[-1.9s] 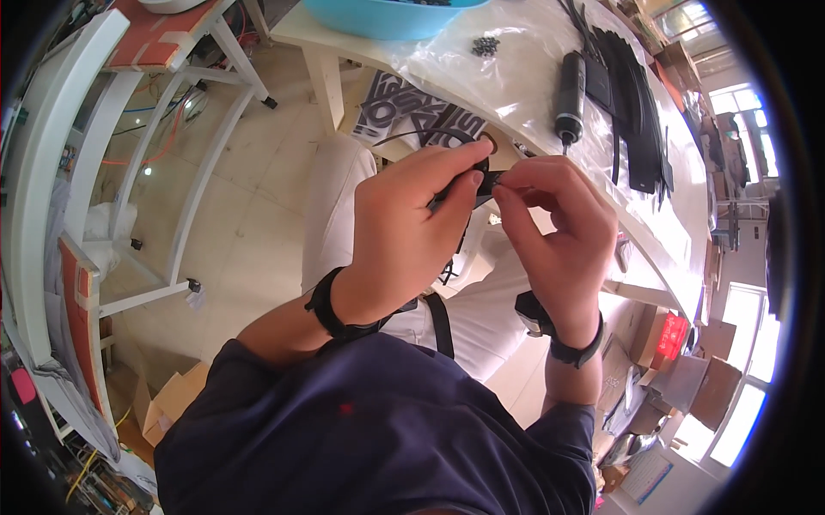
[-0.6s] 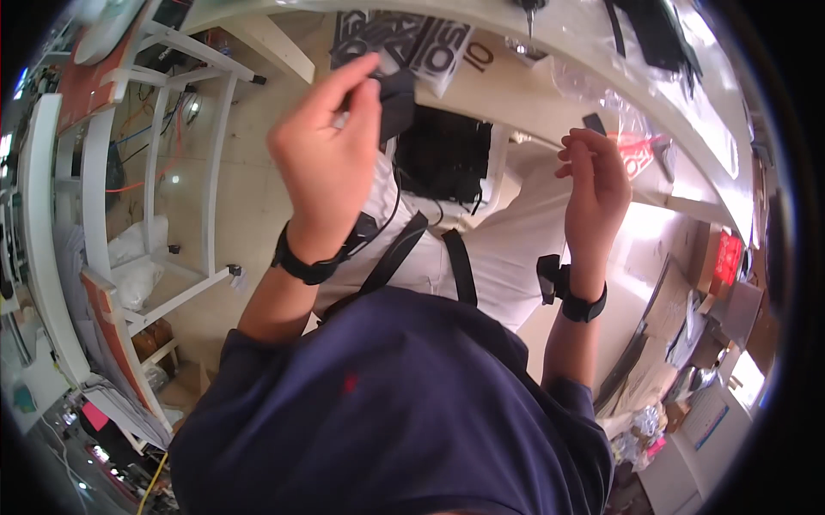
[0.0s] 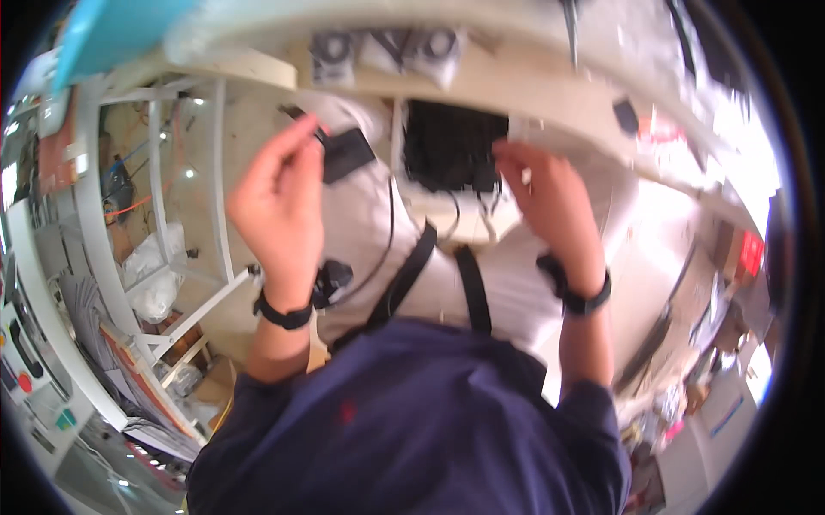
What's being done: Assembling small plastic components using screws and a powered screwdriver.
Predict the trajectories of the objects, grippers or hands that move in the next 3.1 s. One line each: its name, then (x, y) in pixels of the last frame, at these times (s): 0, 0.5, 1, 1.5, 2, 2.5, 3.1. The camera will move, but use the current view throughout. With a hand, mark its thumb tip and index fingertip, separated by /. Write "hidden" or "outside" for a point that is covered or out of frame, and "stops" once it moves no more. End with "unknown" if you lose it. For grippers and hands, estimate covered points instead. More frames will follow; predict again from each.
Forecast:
black luggage tag with looped strap: (343, 153) (336, 144) (321, 165) (317, 182) (360, 219) (466, 254) (493, 208)
left hand: (313, 144)/(310, 119) (341, 130)/(349, 110) (294, 131)/(294, 107) (288, 143)/(289, 117) (350, 170)/(350, 125) (461, 221)/(492, 176) (473, 203)/(522, 164)
right hand: (506, 168)/(505, 155) outside outside outside (382, 197)/(344, 170) (518, 218)/(525, 205) (529, 197)/(546, 203)

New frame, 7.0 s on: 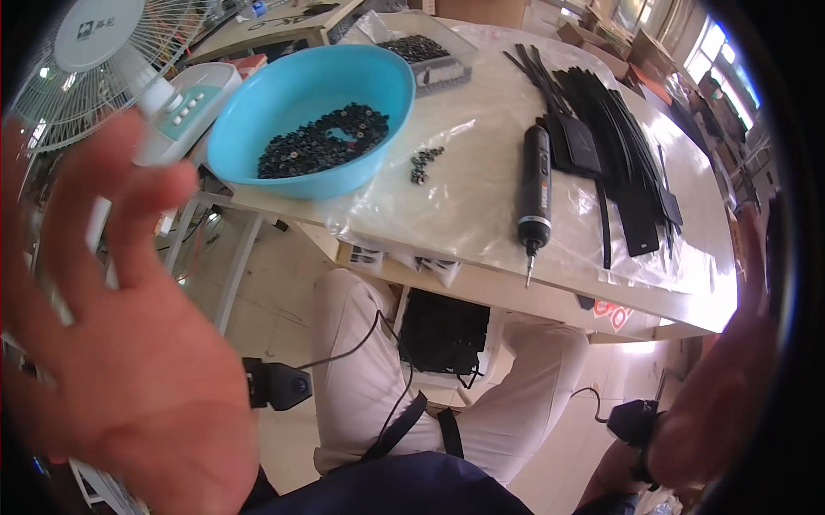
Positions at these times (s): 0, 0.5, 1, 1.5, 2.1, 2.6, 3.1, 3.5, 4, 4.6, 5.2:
black rectangular luggage tag: (637, 224) (637, 224) (637, 224) (637, 224) (637, 224) (637, 224) (585, 343) (519, 345) (522, 377) (488, 420) (468, 422)
thin black strap: (605, 225) (605, 225) (605, 225) (605, 225) (605, 225) (605, 225) (605, 225) (605, 225) (622, 295) (534, 431) (510, 418)

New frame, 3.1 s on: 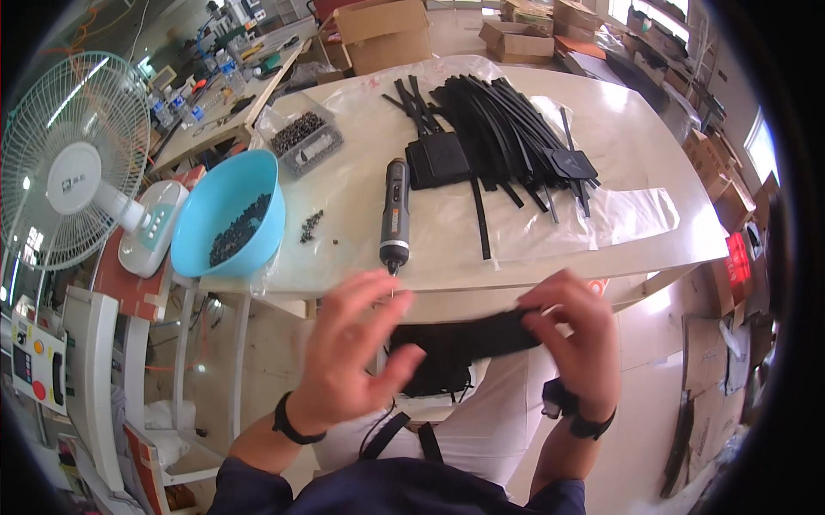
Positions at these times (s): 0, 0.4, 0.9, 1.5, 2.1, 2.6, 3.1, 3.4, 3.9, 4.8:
black rectangular luggage tag: (470, 337) (425, 354) (427, 381) (406, 424) (395, 429) (387, 396) (399, 396) (399, 400) (399, 397) (347, 388)
thin black strap: (481, 220) (481, 220) (482, 282) (444, 428) (421, 419) (424, 394) (419, 387) (418, 384) (395, 390) (350, 378)
thin black strap: hidden hidden (494, 234) hidden hidden hidden hidden hidden (428, 368) (481, 246)
left hand: (415, 343)/(409, 296) (426, 354)/(431, 346) (415, 382)/(425, 358) (401, 423)/(421, 406) (392, 426)/(410, 410) (391, 403)/(384, 371) (404, 407)/(409, 369) (406, 403)/(406, 368) (382, 415)/(408, 373) (301, 388)/(344, 360)
right hand: (530, 319)/(526, 302) (509, 237)/(486, 229) (495, 297)/(483, 289) (439, 408)/(438, 409) (424, 411)/(431, 427) (435, 394)/(430, 413) (417, 395)/(419, 410) (423, 389)/(423, 405) (422, 381)/(413, 398) (507, 97)/(516, 88)

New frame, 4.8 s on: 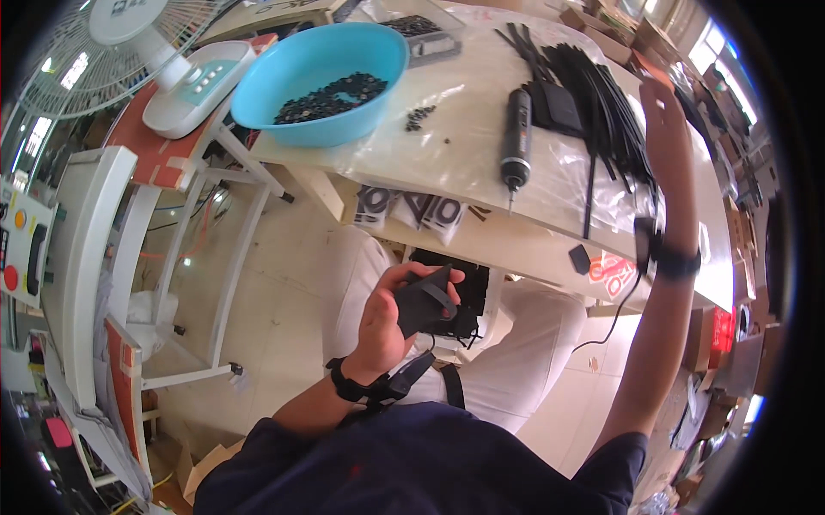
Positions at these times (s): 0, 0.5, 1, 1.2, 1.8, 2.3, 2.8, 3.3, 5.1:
black rectangular luggage tag: (421, 304) (430, 310) (441, 326) (439, 315) (445, 337) (448, 347) (450, 349) (438, 324) (444, 345)
thin black strap: (436, 292) (456, 305) (473, 324) (480, 324) (488, 320) (479, 326) (494, 324) (489, 282) (471, 290)
small dark screw post: (447, 140) (447, 140) (447, 140) (447, 140) (447, 140) (447, 140) (447, 140) (447, 140) (456, 320)
left hand: (379, 295)/(430, 270) (404, 308)/(439, 272) (443, 327)/(453, 297) (444, 327)/(459, 298) (458, 339)/(455, 324) (458, 343)/(459, 332) (458, 348)/(461, 336) (444, 318)/(445, 311) (440, 323)/(445, 321)
right hand: (645, 87)/(646, 82) (451, 313)/(459, 295) (462, 335)/(468, 318) (455, 350)/(468, 324) (475, 326)/(470, 319) (481, 324)/(474, 314) (483, 331)/(477, 314) (474, 290)/(475, 269) (473, 321)/(473, 313)

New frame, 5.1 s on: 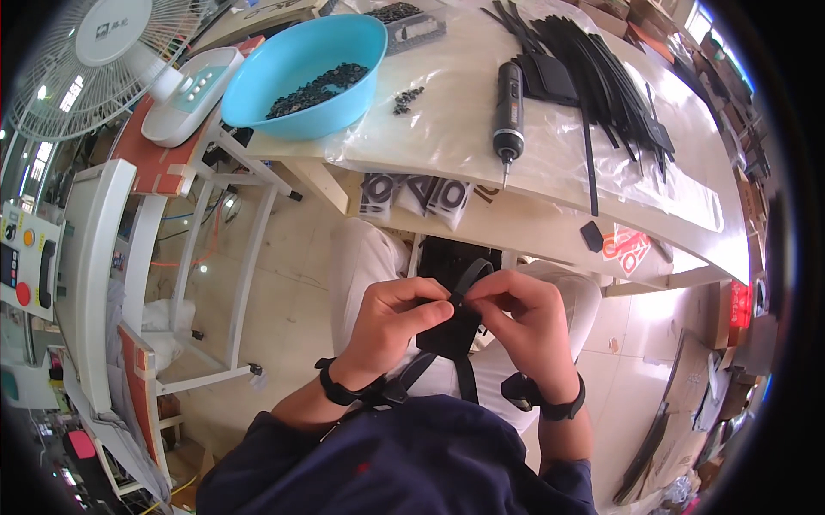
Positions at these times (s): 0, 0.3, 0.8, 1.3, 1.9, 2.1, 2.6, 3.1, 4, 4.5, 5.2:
black rectangular luggage tag: (449, 330) (460, 286) (450, 324) (457, 343) (452, 373) (465, 366) (458, 348) (459, 351) (461, 347) (446, 312) (383, 287)
thin black strap: (473, 272) (487, 287) (531, 339) (506, 346) (507, 311) (497, 299) (489, 291) (487, 289) (489, 287) (447, 252) (381, 234)
small dark screw post: (460, 304) (475, 326) hidden hidden hidden hidden hidden hidden hidden hidden hidden
left hand: (443, 307)/(449, 305) (458, 336)/(460, 326) (459, 376)/(464, 373) (461, 379)/(467, 371) (470, 370)/(473, 354) (473, 356)/(470, 345) (467, 338)/(465, 326) (466, 329)/(468, 311) (466, 329)/(470, 314) (449, 307)/(450, 296) (377, 271)/(381, 259)
right hand: (477, 303)/(477, 296) (483, 323)/(502, 314) (482, 395)/(507, 410) (483, 400)/(494, 414) (483, 359)/(499, 352) (487, 346)/(499, 335) (488, 331)/(489, 312) (486, 328)/(486, 308) (480, 326)/(498, 300) (472, 294)/(483, 276) (443, 93)/(440, 86)

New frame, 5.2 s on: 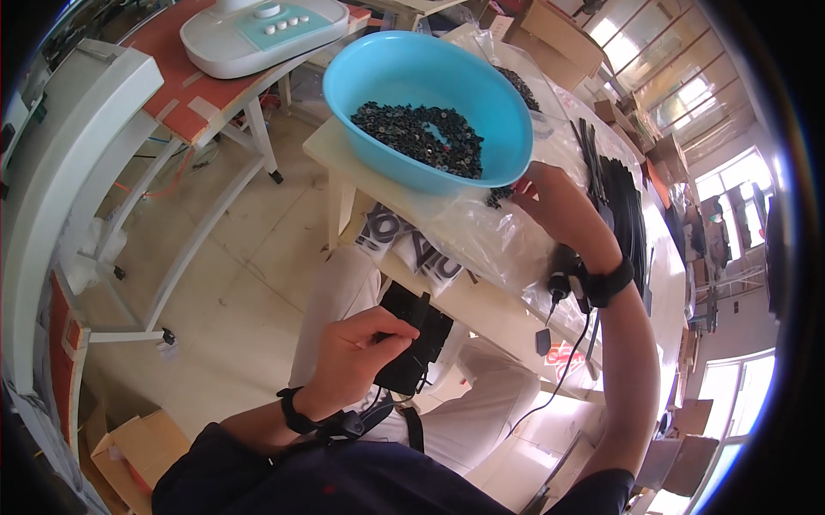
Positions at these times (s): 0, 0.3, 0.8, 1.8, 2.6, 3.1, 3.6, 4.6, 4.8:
black rectangular luggage tag: (404, 360) (411, 362) (453, 389) (472, 398) (461, 405) (459, 403) (471, 406) (498, 412) (644, 302)
thin black strap: (419, 308) (413, 298) (463, 334) hidden (477, 353) (471, 352) (456, 335) (531, 355) (679, 251)
left hand: (402, 342)/(412, 334) (414, 340)/(424, 330) (454, 373)/(467, 361) (460, 388)/(484, 376) (465, 388)/(487, 381) (464, 386)/(480, 379) (443, 370)/(455, 362) (504, 377)/(527, 369) (672, 259)/(692, 235)
right hand: (522, 194)/(521, 184) (532, 196)/(536, 188) (503, 376)/(511, 366) (473, 386)/(486, 387) (475, 391)/(486, 391) (472, 389)/(482, 389) (458, 386)/(465, 372) (496, 388)/(503, 385) (521, 385)/(526, 384)

